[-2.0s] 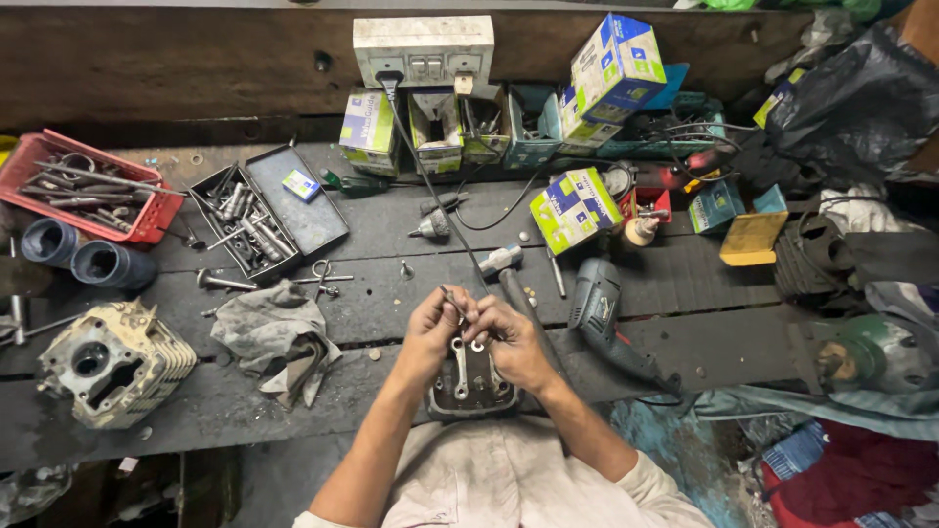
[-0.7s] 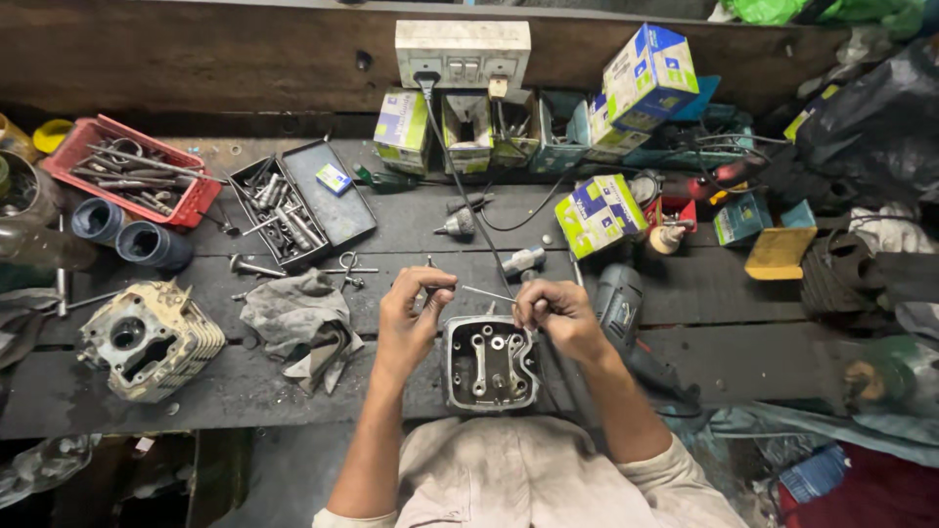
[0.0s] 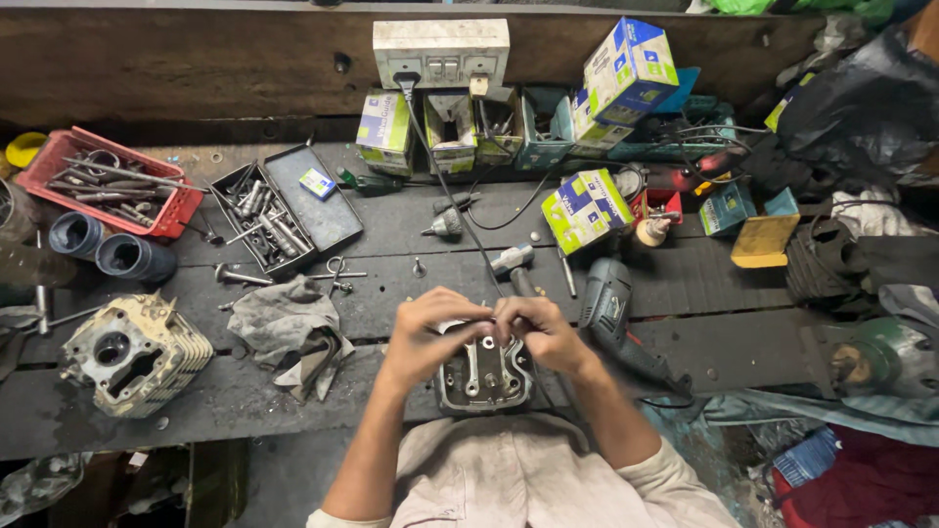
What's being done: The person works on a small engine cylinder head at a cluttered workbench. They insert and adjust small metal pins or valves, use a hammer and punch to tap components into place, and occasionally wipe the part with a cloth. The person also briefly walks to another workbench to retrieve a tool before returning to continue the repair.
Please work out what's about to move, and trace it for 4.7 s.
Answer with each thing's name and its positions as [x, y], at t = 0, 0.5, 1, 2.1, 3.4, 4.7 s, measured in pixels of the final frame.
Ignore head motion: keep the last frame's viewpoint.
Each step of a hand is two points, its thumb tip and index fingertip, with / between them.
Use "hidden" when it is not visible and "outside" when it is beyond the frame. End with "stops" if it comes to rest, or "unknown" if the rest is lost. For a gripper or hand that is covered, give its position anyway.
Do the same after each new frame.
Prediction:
small steel engine valve: [477, 321] [452, 303] [450, 302] hidden [396, 241] [396, 241]
left hand: [474, 328]/[472, 303] [452, 301]/[452, 298] [447, 300]/[443, 298] [458, 354]/[452, 307] [421, 350]/[429, 333] [471, 333]/[469, 313]
right hand: [530, 340]/[502, 336] [493, 340]/[488, 338] [492, 350]/[476, 342] [456, 316]/[477, 291] [480, 255]/[473, 245] [552, 324]/[545, 312]

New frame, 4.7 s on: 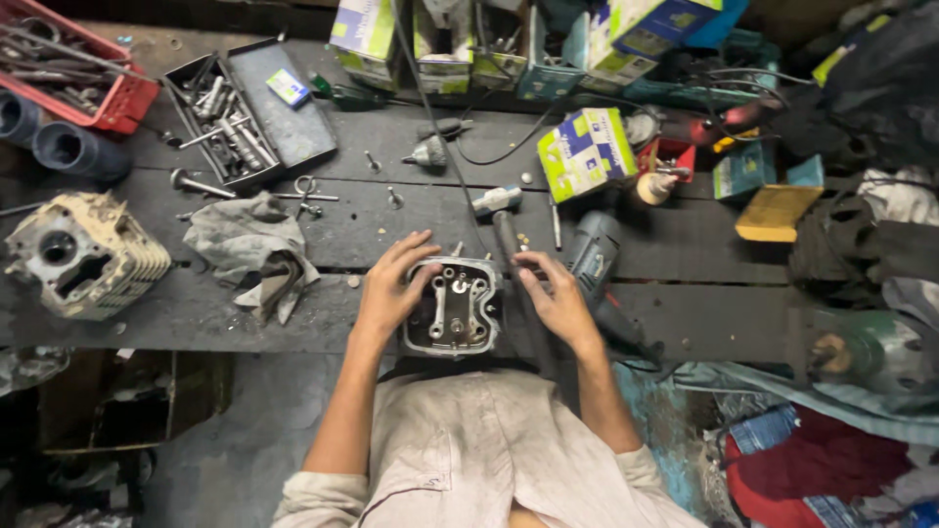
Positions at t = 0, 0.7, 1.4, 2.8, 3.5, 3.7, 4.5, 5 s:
dark open-topped cylinder head: [452, 307] [446, 313] [432, 297] stops
grey cloth rag: [252, 249] [252, 248] [350, 279] [235, 323] [296, 254] [284, 246] [286, 250] [227, 295]
steel punch with flat round head: hidden hidden hidden hidden hidden hidden outside [410, 225]
left hand: [433, 271]/[434, 249] [251, 260]/[232, 272] [352, 281]/[336, 264] [204, 318]/[198, 334] [310, 287]/[305, 241] [308, 280]/[297, 235] [309, 282]/[305, 237] [312, 259]/[300, 231]
right hand: [521, 273]/[516, 259] [464, 274]/[458, 262] [359, 238]/[345, 238] [349, 296]/[338, 297] [16, 69]/outside [29, 32]/[13, 27] outside [399, 262]/[391, 260]

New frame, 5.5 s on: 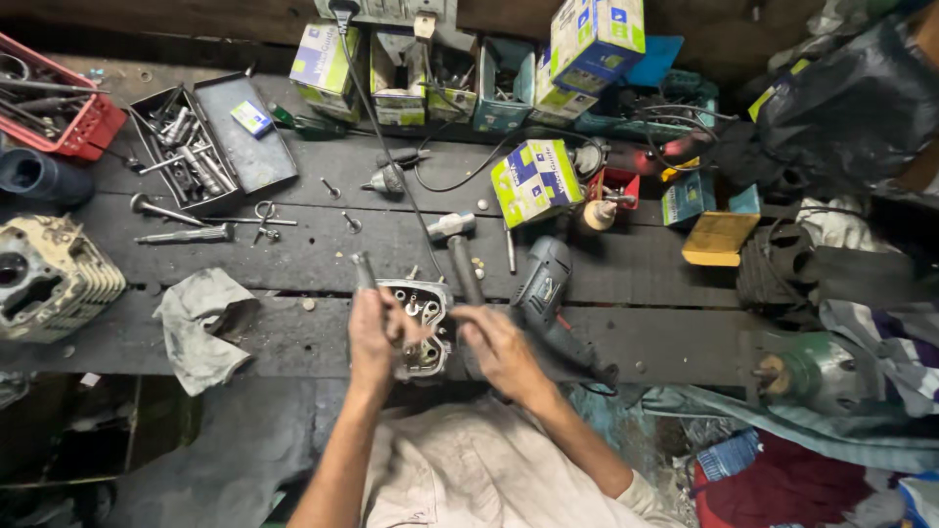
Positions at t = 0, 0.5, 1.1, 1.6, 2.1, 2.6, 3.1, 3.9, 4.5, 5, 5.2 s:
steel hammer with long dark handle: [464, 268] [464, 268] [464, 268] [464, 268] [464, 268] [468, 274] [507, 271] [505, 306] [498, 322] [495, 271] [490, 257]
steel punch with flat round head: [368, 282] [389, 259] [374, 249] [407, 243] [416, 253] [413, 257] stops
left hand: [372, 295]/[394, 304] [382, 269]/[389, 286] [370, 240]/[392, 232] [402, 247]/[420, 228] [413, 256]/[429, 243] [437, 261]/[422, 282] [441, 274]/[421, 293] [441, 277]/[421, 295] [439, 274]/[430, 286] [443, 269]/[416, 289] [442, 272]/[416, 290]
right hand: [466, 332]/[460, 308] [476, 315]/[491, 277] [451, 299]/[449, 279] [479, 289]/[480, 273] [470, 287]/[474, 269] [461, 285]/[478, 261] [511, 247]/[489, 232] [440, 242]/[432, 241] [433, 260]/[426, 251] [458, 219]/[444, 194] [451, 210]/[442, 172]

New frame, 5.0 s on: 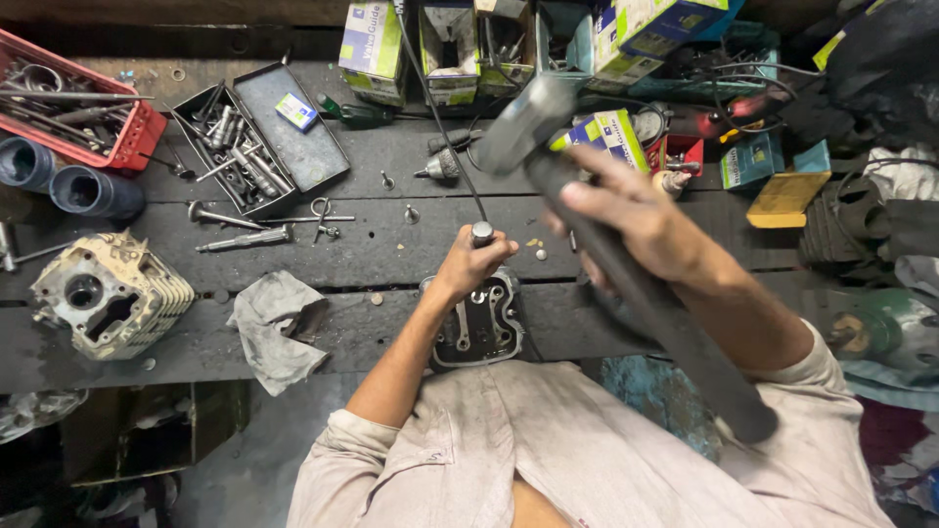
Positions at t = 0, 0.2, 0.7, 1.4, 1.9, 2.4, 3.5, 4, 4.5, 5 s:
steel hammer with long dark handle: [609, 249] [604, 235] [609, 287] [592, 295] [589, 212] [611, 285] [627, 152] [619, 284] [599, 310] [736, 161]
right hand: [573, 196]/[544, 168] [567, 186]/[543, 144] [538, 224]/[518, 220] [527, 230]/[512, 234] [560, 208]/[553, 186] [562, 219]/[541, 190] [590, 177]/[574, 155] [565, 221]/[541, 182] [528, 246]/[523, 226] [712, 186]/[653, 144]

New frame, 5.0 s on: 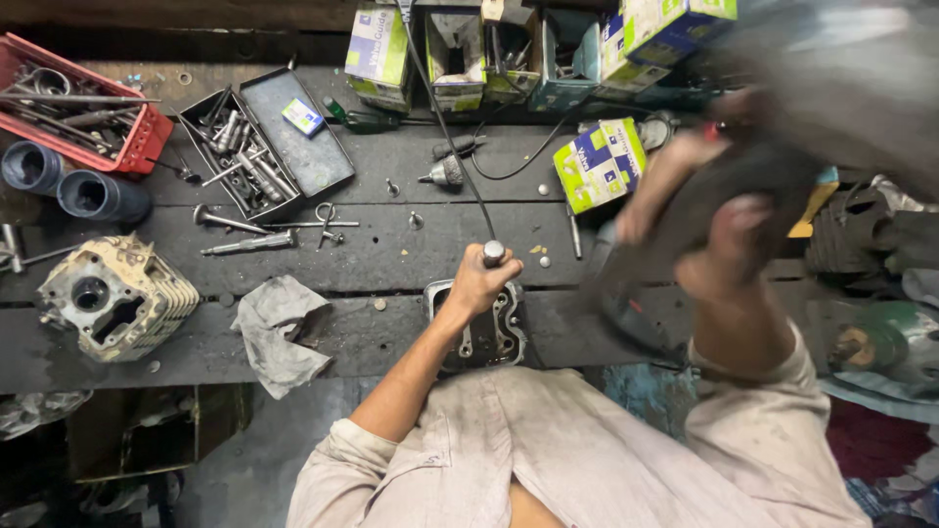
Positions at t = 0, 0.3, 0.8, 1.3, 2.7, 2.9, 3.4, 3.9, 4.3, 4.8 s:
steel hammer with long dark handle: [734, 183] [600, 321] [774, 195] [607, 330] [651, 195] [604, 334] [769, 179] [621, 322] [767, 187] [617, 331]
right hand: [709, 207]/[651, 161] [528, 256]/[519, 235] [706, 223]/[692, 142] [531, 263]/[515, 258] [607, 224]/[595, 208] [530, 261]/[523, 264] [794, 202]/[790, 137] [544, 261]/[528, 259] [744, 227]/[689, 179] [554, 256]/[538, 252]

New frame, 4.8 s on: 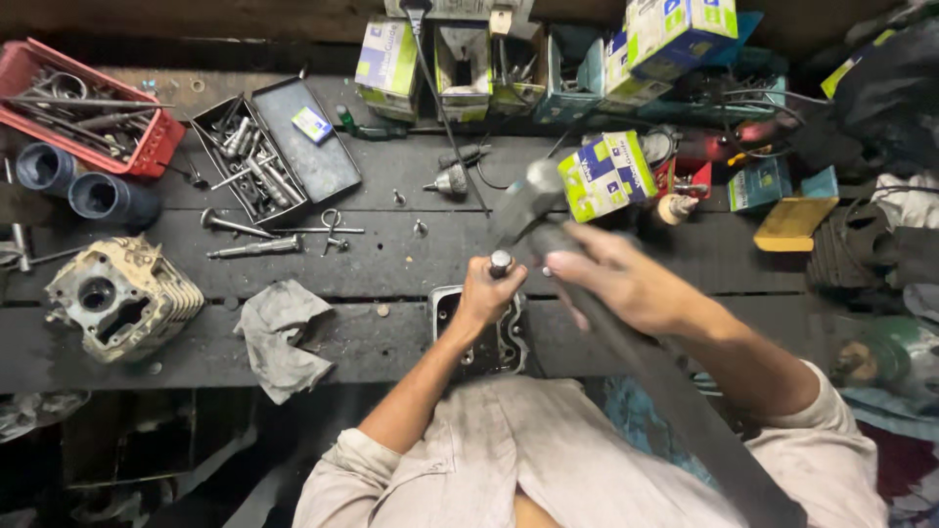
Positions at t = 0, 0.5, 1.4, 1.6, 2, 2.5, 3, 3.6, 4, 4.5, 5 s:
steel hammer with long dark handle: [624, 334] [594, 261] [607, 312] [611, 329] [759, 219] [613, 333] [693, 208] [605, 314] [588, 259] [608, 326] [590, 298]
steel punch with flat round head: [499, 265] [498, 259] [495, 256] [494, 261] [495, 261] [490, 262] [492, 261] [493, 259] [493, 259] [449, 229] [361, 256]
left hand: [524, 265]/[502, 281] [523, 265]/[504, 280] [520, 271]/[503, 282] [519, 270]/[505, 282] [519, 269]/[495, 283] [518, 272]/[505, 283] [515, 273]/[494, 284] [520, 264]/[503, 275] [520, 268]/[498, 281] [484, 229]/[476, 249] [359, 268]/[353, 246]
right hand: [561, 258]/[544, 254] [572, 244]/[572, 218] [547, 262]/[553, 241] [542, 268]/[530, 279] [829, 218]/[740, 170] [532, 272]/[524, 291] [664, 257]/[636, 182] [577, 268]/[558, 267] [569, 259]/[558, 233] [568, 258]/[558, 279] [557, 267]/[578, 242]

